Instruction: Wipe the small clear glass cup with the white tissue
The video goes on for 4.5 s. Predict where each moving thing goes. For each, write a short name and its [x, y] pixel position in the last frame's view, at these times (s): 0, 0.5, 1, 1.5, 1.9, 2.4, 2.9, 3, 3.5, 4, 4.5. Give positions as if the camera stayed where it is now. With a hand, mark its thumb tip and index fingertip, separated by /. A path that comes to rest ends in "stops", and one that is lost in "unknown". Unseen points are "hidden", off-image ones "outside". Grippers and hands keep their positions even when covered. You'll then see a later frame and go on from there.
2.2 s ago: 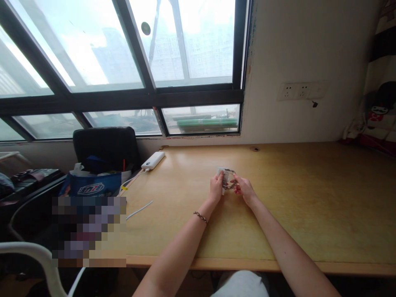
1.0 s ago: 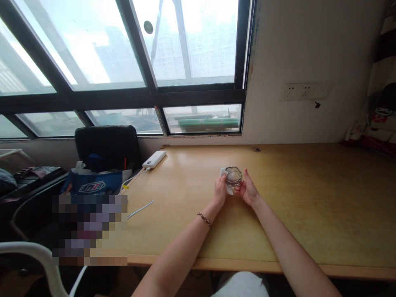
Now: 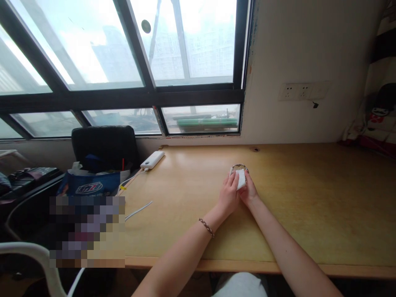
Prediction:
small clear glass cup: [239, 174] [241, 173] [239, 177] [235, 178] [238, 180] [230, 177] [239, 173] [248, 170] [288, 162] stops
white tissue: [240, 179] [240, 179] [229, 176] [230, 189] [231, 191] [226, 187] [226, 184] [225, 183] [225, 180] [226, 180] [229, 181]
left hand: [238, 188]/[240, 175] [239, 188]/[241, 175] [230, 177]/[236, 175] [229, 175]/[237, 179] [231, 178]/[239, 181] [223, 174]/[229, 178] [226, 174]/[228, 180] [224, 173]/[227, 178] [221, 172]/[224, 177] [222, 172]/[225, 177] [222, 172]/[229, 173]
right hand: [245, 172]/[239, 171] [246, 173]/[242, 171] [247, 172]/[239, 174] [246, 173]/[241, 186] [250, 170]/[242, 181] [237, 177]/[237, 173] [235, 180]/[236, 178] [244, 176]/[246, 174] [287, 167]/[290, 167] [287, 168]/[289, 167] [283, 167]/[285, 162]

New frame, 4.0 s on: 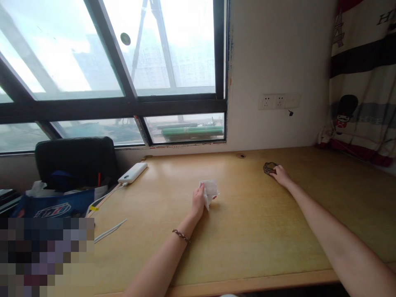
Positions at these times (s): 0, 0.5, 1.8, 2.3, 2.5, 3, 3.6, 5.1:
white tissue: [210, 191] [213, 193] [227, 189] [226, 199] [226, 198] [226, 195] [230, 197] [229, 193]
left hand: [205, 183]/[209, 188] [205, 183]/[213, 183] [215, 189]/[217, 189] [218, 195]/[221, 192] [215, 197]/[217, 195] unknown
right hand: [271, 174]/[273, 172] [266, 173]/[268, 167] [236, 189]/[235, 187] [236, 194]/[232, 192] [238, 195]/[235, 194] [239, 195]/[237, 195] [237, 191]/[242, 191] [238, 187]/[224, 189]

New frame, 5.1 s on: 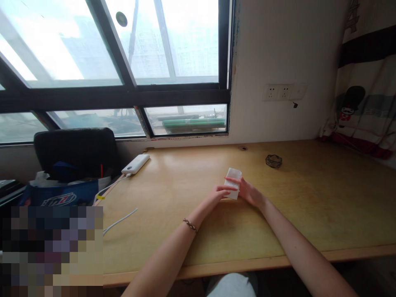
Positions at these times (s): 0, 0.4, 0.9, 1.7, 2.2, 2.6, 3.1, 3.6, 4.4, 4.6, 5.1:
white tissue: [233, 183] [234, 183] [236, 183] [231, 190] [233, 188] [235, 186] [234, 184] [235, 185] [235, 185] [245, 186] [291, 187]
left hand: [231, 193]/[237, 189] [231, 194]/[237, 193] [230, 195]/[238, 196] [229, 183]/[235, 186] [225, 186]/[228, 185] [224, 186]/[227, 186] [227, 184]/[225, 185] [224, 182]/[222, 184] [229, 190]/[232, 192] [231, 194]/[234, 195] [232, 194]/[233, 199]
right hand: [242, 177]/[228, 179] [248, 172]/[235, 170] [247, 173]/[244, 165] [233, 188]/[229, 184] [238, 179]/[235, 175] [242, 178]/[240, 174] [242, 177]/[242, 174] [245, 178]/[245, 173] [232, 194]/[227, 191] [240, 197]/[237, 190] [288, 198]/[282, 191]

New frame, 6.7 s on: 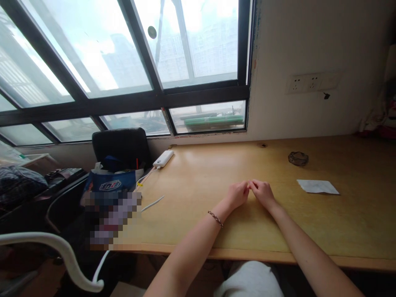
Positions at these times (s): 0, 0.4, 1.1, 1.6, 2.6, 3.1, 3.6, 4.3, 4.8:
small clear glass cup: [298, 158] [298, 158] [298, 158] [298, 158] [298, 158] [300, 157] [257, 157] [204, 161] [205, 160]
white tissue: [318, 187] [318, 187] [318, 187] [318, 187] [241, 177] [247, 179] stops
left hand: [248, 187]/[247, 191] [245, 184]/[245, 189] [244, 185]/[245, 189] [248, 187]/[245, 193] [268, 172]/[266, 176] [306, 166]/[303, 156] [257, 163]/[256, 162] [204, 166]/[204, 164] [215, 170]/[216, 159]
right hand: [249, 182]/[251, 190] [249, 183]/[251, 191] [249, 183]/[251, 191] [266, 175]/[270, 176] [244, 187]/[239, 181] [238, 188]/[237, 186] unknown

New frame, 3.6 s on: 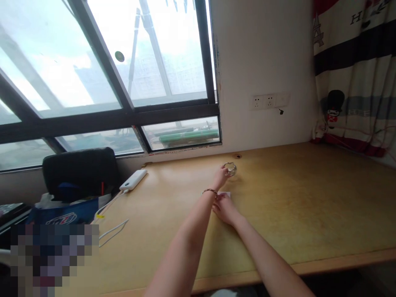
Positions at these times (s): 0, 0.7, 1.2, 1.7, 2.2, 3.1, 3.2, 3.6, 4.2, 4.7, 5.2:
small clear glass cup: [230, 170] [178, 179] stops
white tissue: [218, 196] [217, 198] [217, 198] [212, 200] [190, 203] [166, 207] stops
left hand: [230, 176]/[229, 175] [178, 185]/[178, 183] [188, 188]/[188, 177] [215, 213]/[214, 204] [199, 206]/[199, 205] [179, 204]/[180, 202] [179, 204]/[180, 202] [205, 198]/[208, 193] [219, 194]/[226, 199] [217, 193]/[226, 199] [220, 195]/[227, 198]

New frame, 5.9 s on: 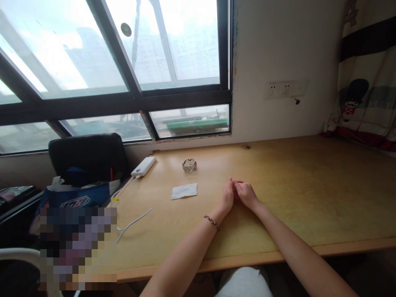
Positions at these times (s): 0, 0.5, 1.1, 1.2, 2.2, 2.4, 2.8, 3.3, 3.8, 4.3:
left hand: [232, 178]/[244, 184] [241, 182]/[245, 186] stops

